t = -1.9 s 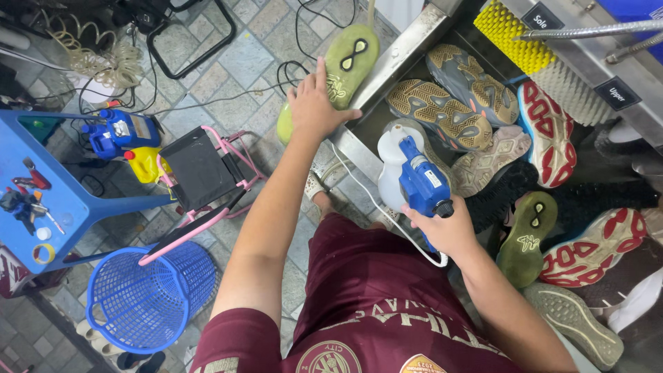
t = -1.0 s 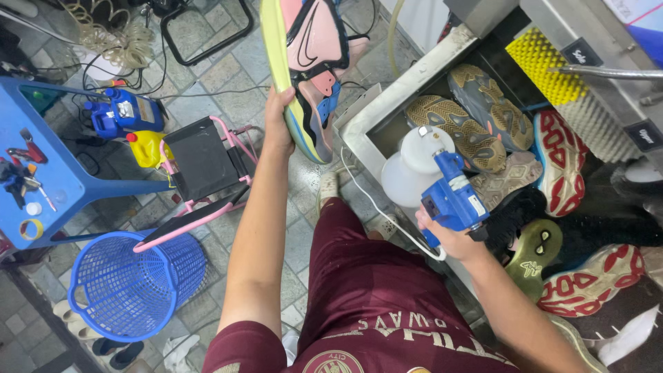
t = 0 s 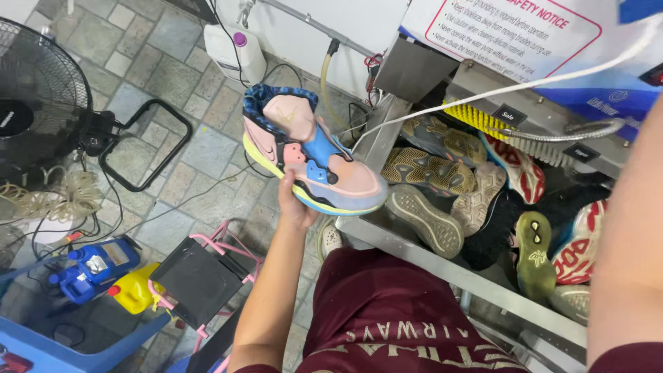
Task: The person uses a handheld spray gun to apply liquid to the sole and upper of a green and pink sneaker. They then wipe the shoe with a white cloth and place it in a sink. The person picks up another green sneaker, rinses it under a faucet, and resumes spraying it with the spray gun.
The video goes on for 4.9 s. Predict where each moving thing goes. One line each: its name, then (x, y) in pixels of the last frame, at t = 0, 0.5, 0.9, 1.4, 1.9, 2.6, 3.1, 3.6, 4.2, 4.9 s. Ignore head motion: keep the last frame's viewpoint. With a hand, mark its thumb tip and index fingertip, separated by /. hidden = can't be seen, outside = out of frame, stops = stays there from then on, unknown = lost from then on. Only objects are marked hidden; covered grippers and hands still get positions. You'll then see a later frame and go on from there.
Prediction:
pink and blue sneaker with green sole: (309, 153) (372, 147) (365, 153) (382, 163) (440, 233) (438, 251) (465, 255) (414, 231) (395, 231) (385, 227)
left hand: (287, 172)/(310, 162) (371, 169)/(370, 146) (315, 156)/(355, 142) (331, 162)/(367, 144) (419, 229)/(403, 204) (429, 250)/(411, 239) (453, 260)/(447, 238) (392, 242)/(385, 225) (380, 238)/(358, 217) (356, 219)/(351, 209)
right hand: (577, 19)/(593, 6) (549, 34)/(566, 17) (521, 66)/(540, 45) (433, 197)/(443, 176) (472, 242)/(477, 221) (475, 236)/(468, 221) unknown

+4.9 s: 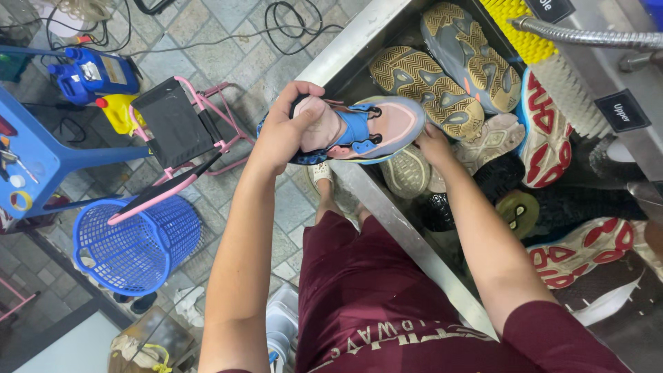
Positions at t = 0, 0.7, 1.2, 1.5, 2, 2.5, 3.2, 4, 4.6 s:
pink and blue sneaker with green sole: (350, 130) (337, 95) (344, 106) (342, 105) (334, 108) (328, 125) (330, 123) (336, 132) (338, 155)
white cleaning sponge: hidden (390, 104) (314, 153) (293, 156) (324, 158) (344, 133) (345, 118) (417, 116) (350, 144)
left hand: (319, 107)/(318, 93) (320, 145)/(302, 87) (300, 119)/(290, 116) (303, 119)/(296, 120) (302, 122)/(284, 111) (321, 154)/(310, 125) (302, 87)/(336, 110) (290, 148)/(271, 93) (321, 204)/(298, 128)
right hand: (415, 126)/(413, 118) (372, 114)/(397, 93) (302, 164)/(301, 144) (292, 165)/(293, 143) (313, 167)/(319, 147) (334, 143)/(347, 116) (334, 134)/(339, 112) (402, 122)/(423, 107) (333, 153)/(349, 139)

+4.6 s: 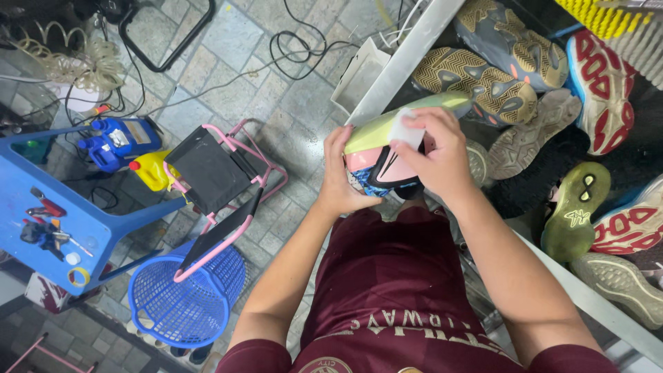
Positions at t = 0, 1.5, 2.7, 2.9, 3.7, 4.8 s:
pink and blue sneaker with green sole: (392, 145) (499, 260) outside outside hidden (587, 366)
white cleaning sponge: (408, 128) hidden outside outside outside (526, 255)
left hand: (386, 199)/(347, 129) (428, 244)/(444, 259) outside outside outside (529, 258)/(527, 250)
right hand: (392, 142)/(406, 124) (455, 296)/(469, 288) outside outside outside (556, 340)/(582, 364)

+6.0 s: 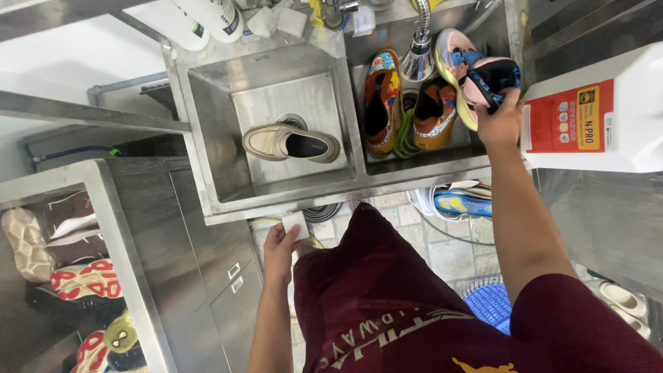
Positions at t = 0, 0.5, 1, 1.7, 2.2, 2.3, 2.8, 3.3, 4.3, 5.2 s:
pink and blue sneaker with green sole: (474, 77) (468, 77) (468, 77) (438, 91) (506, 162) (506, 162) hidden hidden hidden hidden
white cleaning sponge: (295, 226) (307, 221) (301, 227) (298, 237) (273, 253) (252, 254) outside outside outside outside
pink and blue sneaker with green sole: (121, 336) (121, 336) (121, 336) (121, 336) (121, 336) (121, 336) (121, 336) (121, 336) (33, 188) (40, 354)
orange patterned shoe: (434, 114) (435, 93) (415, 92) (453, 140) (453, 140) (453, 140) hidden hidden hidden hidden
left hand: (294, 227)/(293, 224) (307, 222)/(305, 218) (301, 229)/(299, 225) (298, 238)/(297, 235) (272, 256)/(270, 247) (251, 263)/(248, 253) outside outside (17, 363)/(4, 370) outside
right hand: (477, 105)/(504, 89) (413, 120)/(433, 104) (418, 108)/(435, 100) (444, 132)/(462, 115) (449, 166)/(458, 154) (399, 189)/(402, 180) (148, 296)/(134, 295) outside (7, 211)/outside outside

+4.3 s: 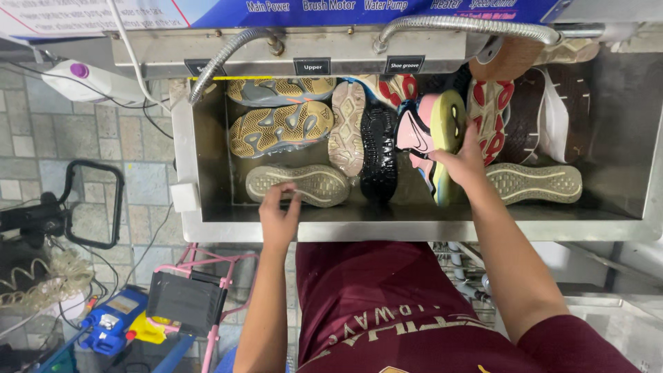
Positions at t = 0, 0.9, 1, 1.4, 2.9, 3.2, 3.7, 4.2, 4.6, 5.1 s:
white cleaning sponge: (185, 197) (185, 197) (185, 197) (185, 197) (185, 197) (175, 230) (142, 169) (118, 182) stops
pink and blue sneaker with green sole: (433, 143) (283, 181) (282, 185) (278, 177) (284, 171) (284, 163) (274, 156) (264, 156) (268, 157) (280, 175)
left hand: (296, 195)/(289, 187) (242, 226)/(259, 204) (240, 225)/(262, 206) (235, 225)/(253, 204) (251, 223)/(247, 199) (183, 244)/(158, 238) (170, 176)/(147, 172) (225, 108)/(250, 106) (219, 87)/(238, 76) (223, 126)/(247, 121)
right hand: (429, 153)/(457, 112) (261, 222)/(216, 213) (260, 220)/(222, 211) (277, 88)/(281, 90) (273, 204)/(269, 195) (274, 195)/(275, 181) (263, 179)/(260, 169) (254, 159)/(244, 158) (259, 162)/(252, 154) (268, 216)/(268, 180)

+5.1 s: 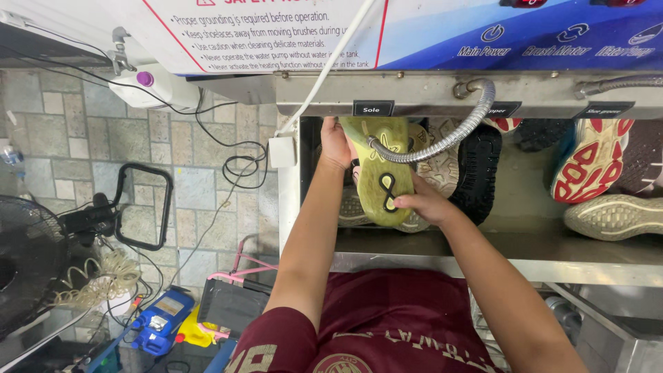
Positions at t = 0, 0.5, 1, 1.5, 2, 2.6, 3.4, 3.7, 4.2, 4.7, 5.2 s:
pink and blue sneaker with green sole: (381, 164) (391, 173) (376, 137) (364, 141) (372, 141) (417, 182) (392, 152) (397, 154) (404, 168) (390, 146) (400, 162)
left hand: (335, 111)/(359, 106) (333, 124)/(365, 116) (333, 92)/(349, 89) (335, 96)/(350, 94) (333, 99)/(348, 97) (325, 141)/(366, 119) (311, 97)/(335, 84) (317, 98)/(344, 89) (326, 123)/(352, 108) (307, 96)/(335, 83) (318, 117)/(345, 103)
right hand: (397, 202)/(384, 167) (415, 214)/(398, 180) (391, 153)/(396, 126) (374, 141)/(384, 125) (387, 147)/(388, 129) (460, 183)/(435, 173) (426, 165)/(408, 156) (428, 176)/(412, 163) (448, 209)/(434, 186) (419, 172)/(413, 148) (434, 208)/(428, 165)

